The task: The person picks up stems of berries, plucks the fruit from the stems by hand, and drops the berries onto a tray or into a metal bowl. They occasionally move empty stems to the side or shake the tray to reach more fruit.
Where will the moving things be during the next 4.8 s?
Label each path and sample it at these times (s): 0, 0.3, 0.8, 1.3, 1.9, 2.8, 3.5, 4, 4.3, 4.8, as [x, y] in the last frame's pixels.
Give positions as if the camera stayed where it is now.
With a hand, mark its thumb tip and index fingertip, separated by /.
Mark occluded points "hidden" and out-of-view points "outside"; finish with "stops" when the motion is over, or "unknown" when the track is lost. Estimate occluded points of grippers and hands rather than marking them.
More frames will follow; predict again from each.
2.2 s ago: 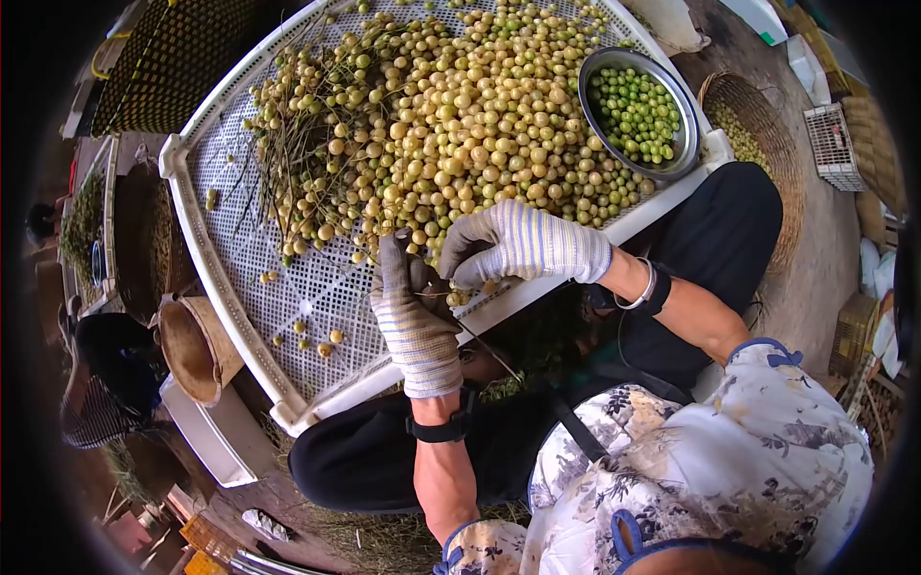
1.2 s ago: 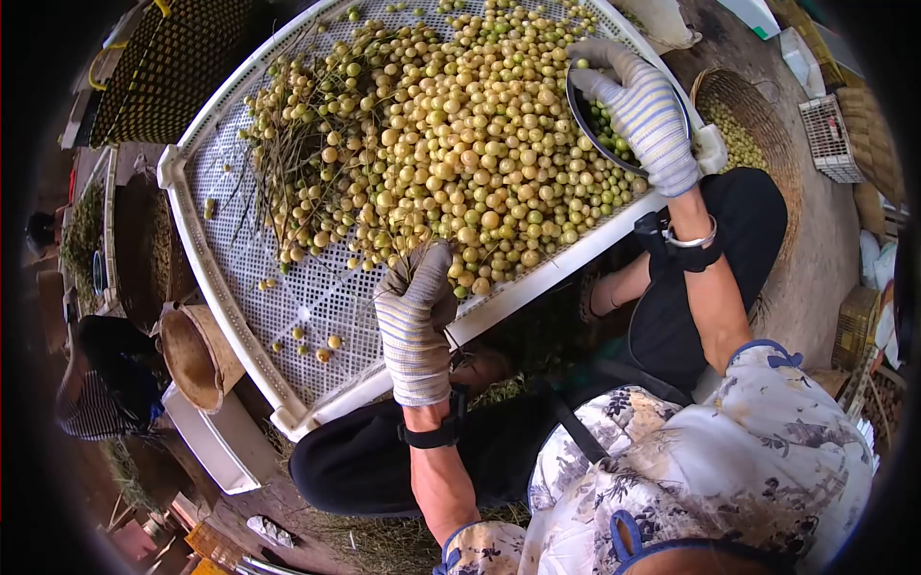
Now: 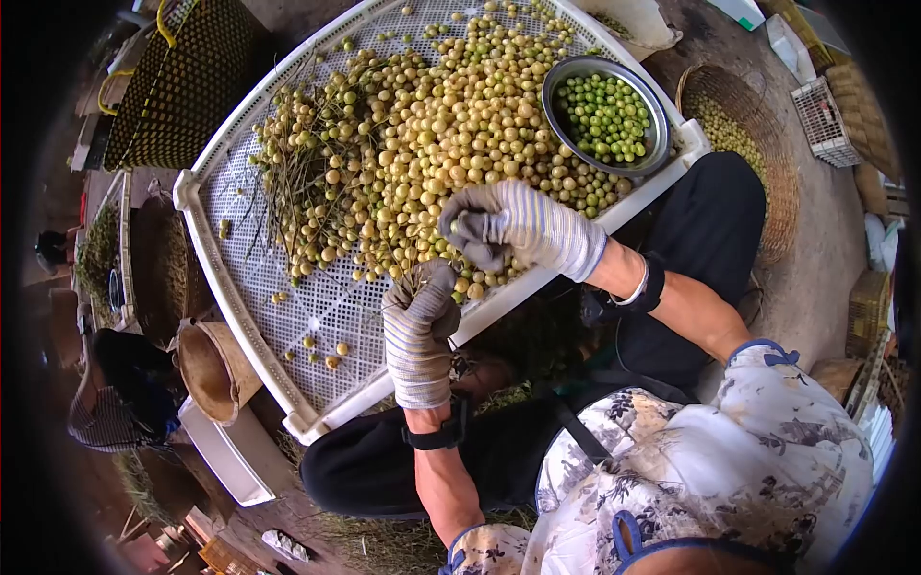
thin, nearly bare berry stem: [426, 299] [422, 295] [398, 276] [407, 277] [375, 297] hidden hidden hidden hidden hidden
branched stem with yellow berries: hidden hidden hidden hidden hidden [268, 195] [212, 61] [380, 197] [418, 217] [431, 204]
left hand: [444, 272]/[444, 273] [447, 286]/[435, 305] [397, 268]/[417, 265] [397, 268]/[416, 269] [362, 284]/[383, 287] [382, 574]/outside [349, 471]/[319, 448] [344, 274]/[381, 258] [342, 237]/[390, 237] [409, 209]/[405, 189]
right hand: [463, 227]/[447, 229] [442, 210]/[414, 168] [448, 254]/[437, 243] [446, 256]/[433, 246] [445, 251]/[463, 233] [277, 217]/[257, 206] [202, 32]/[191, 40] [419, 194]/[395, 182] [481, 236]/[453, 232] [478, 216]/[462, 182]

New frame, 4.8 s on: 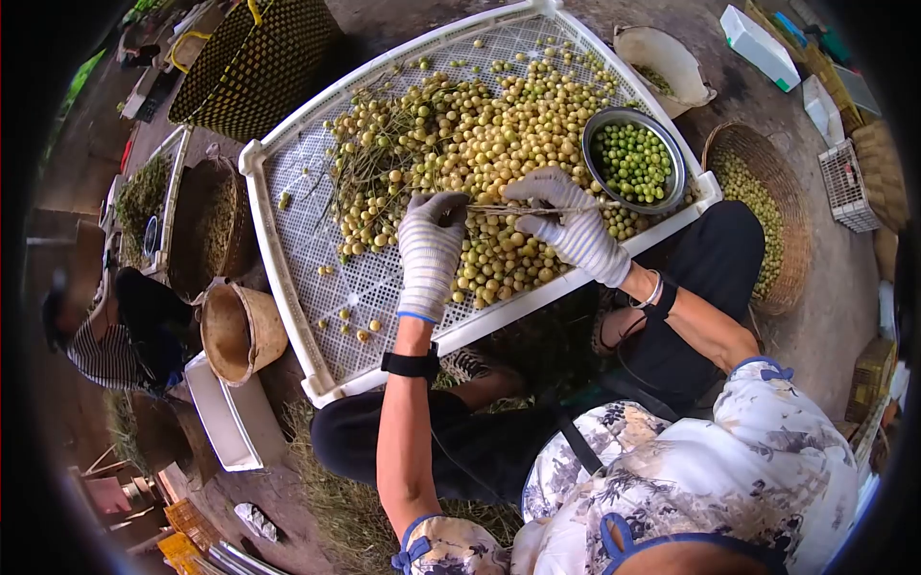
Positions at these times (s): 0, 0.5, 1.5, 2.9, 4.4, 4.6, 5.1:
branched stem with yellow berries: [482, 210] [472, 251] [441, 260] [457, 249] [471, 240] stops
left hand: [462, 213]/[461, 195] [445, 231]/[454, 244] [425, 236]/[454, 234] [471, 251]/[466, 243] [470, 221]/[479, 229] [481, 226]/[484, 235] [471, 221]/[474, 228]
right hand: [519, 225]/[511, 195] [485, 264]/[473, 240] [481, 242]/[482, 216] [475, 225]/[473, 218] [496, 199]/[481, 205] [489, 204]/[481, 205] [483, 229]/[482, 214]

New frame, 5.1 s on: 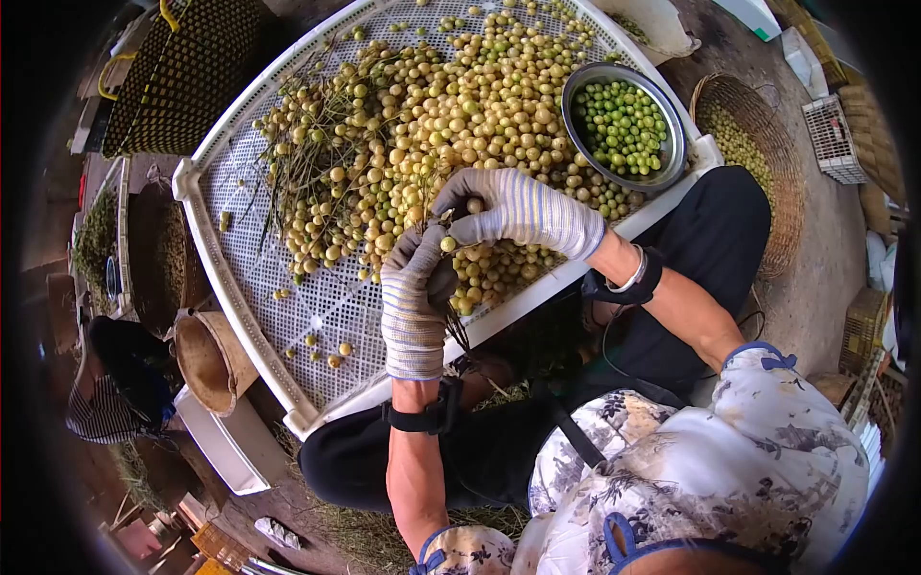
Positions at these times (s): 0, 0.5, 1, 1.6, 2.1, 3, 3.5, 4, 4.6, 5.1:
left hand: [432, 228]/[438, 235] [428, 239]/[435, 231] [436, 238]/[436, 228] [443, 246]/[439, 233] [454, 245]/[446, 231] [432, 250]/[418, 227] [441, 260]/[432, 239] [436, 247]/[426, 229] [426, 259]/[410, 229] [409, 249]/[400, 225]
right hand: [450, 236]/[446, 213] [455, 230]/[443, 218] [456, 235]/[453, 222] [464, 207]/[456, 213] [462, 231]/[456, 231] [477, 177]/[464, 204] [460, 225]/[454, 230] [449, 240]/[451, 233] [465, 197]/[457, 223] [451, 256]/[447, 250]

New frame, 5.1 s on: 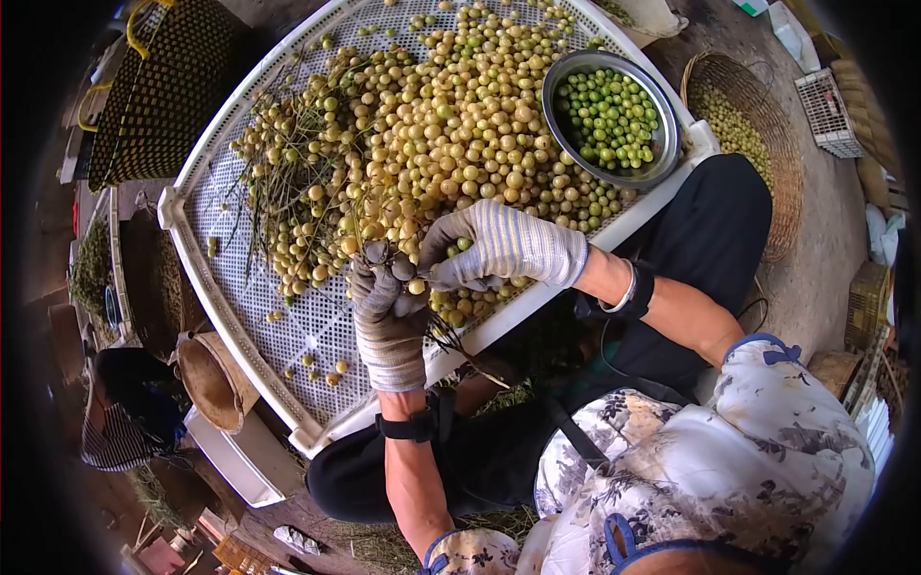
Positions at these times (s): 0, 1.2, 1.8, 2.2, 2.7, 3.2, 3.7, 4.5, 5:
branched stem with yellow berries: [399, 270] [394, 275] [412, 267] [411, 270] [434, 267] [413, 274] [405, 268] stops
left hand: [389, 271]/[379, 247] [370, 252]/[384, 245] [415, 251]/[427, 248] [411, 251]/[422, 254] [436, 254]/[430, 236] [397, 255]/[411, 252] [383, 254]/[409, 237] [413, 251]/[429, 260] [407, 251]/[417, 265]
right hand: [432, 278]/[429, 268] [438, 145]/[433, 109] [414, 227]/[419, 215] [413, 239]/[410, 224] [420, 206]/[421, 208] [424, 190]/[422, 179] [438, 171]/[436, 167] [428, 236]/[406, 206] [416, 245]/[429, 228]

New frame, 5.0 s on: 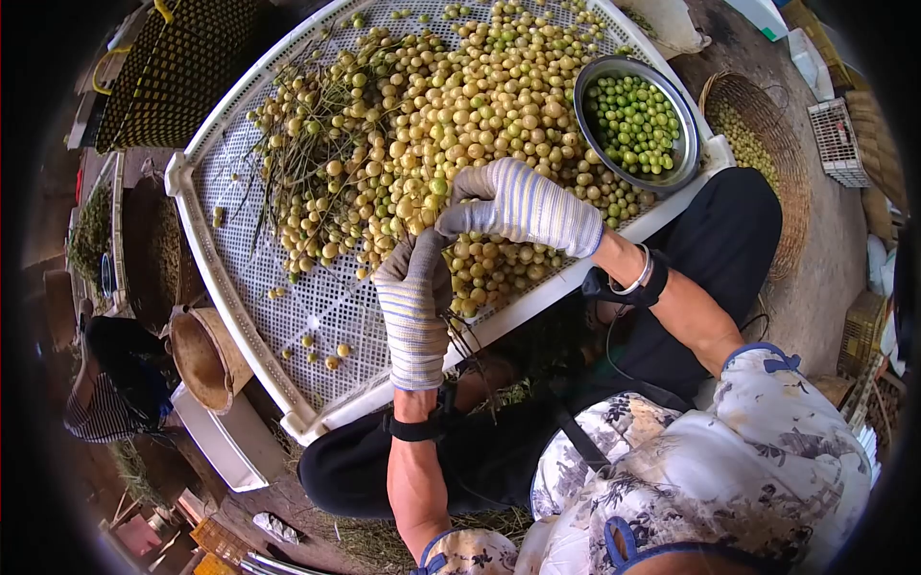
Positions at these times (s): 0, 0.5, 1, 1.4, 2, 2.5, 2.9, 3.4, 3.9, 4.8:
branched stem with yellow berries: [433, 247] [430, 250] [418, 244] [424, 249] [445, 254] [460, 252] [453, 249] [456, 258] [435, 265] [452, 280]
left hand: [430, 231]/[439, 246] [427, 232]/[439, 244] [420, 235]/[427, 233] [435, 248]/[444, 238] [456, 257]/[470, 249] [465, 257]/[478, 258] [463, 254]/[473, 250] [472, 263]/[476, 253] [450, 253]/[458, 266] [468, 281]/[480, 288]
right hand: [441, 225]/[452, 211] [444, 230]/[452, 217] [447, 229]/[439, 207] [469, 156]/[468, 131] [514, 124]/[487, 132] [495, 214]/[481, 207] [622, 92]/[625, 81] [493, 235]/[480, 210] [482, 212]/[471, 206] [473, 215]/[447, 220]

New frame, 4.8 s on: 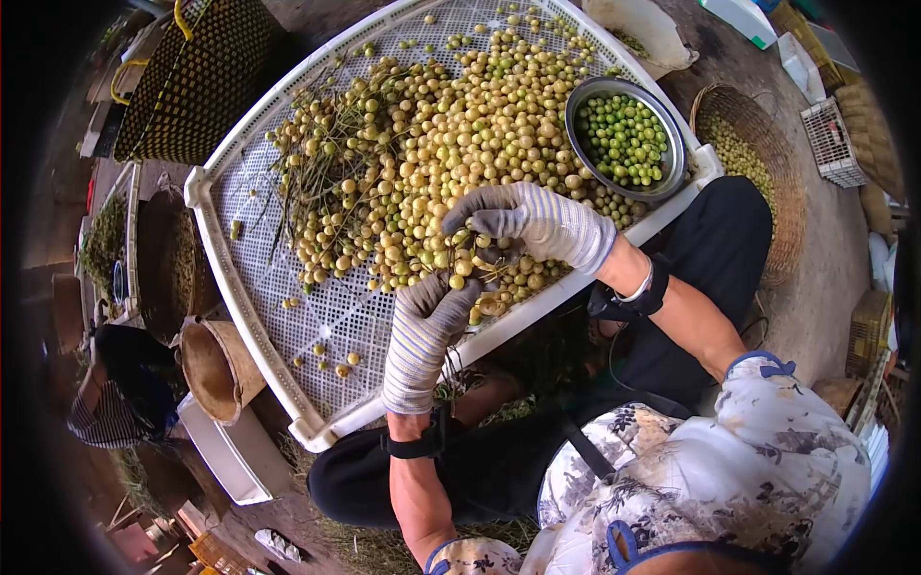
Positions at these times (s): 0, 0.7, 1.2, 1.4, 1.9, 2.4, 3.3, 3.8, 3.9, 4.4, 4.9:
right hand: [474, 222]/[452, 230] [500, 222]/[488, 208] [462, 257]/[433, 242] [462, 254]/[449, 236] [468, 203]/[459, 204] [467, 207]/[463, 219] [449, 258]/[441, 257] [454, 187]/[444, 133] [454, 243]/[426, 204] [465, 273]/[432, 252] [468, 287]/[444, 259]

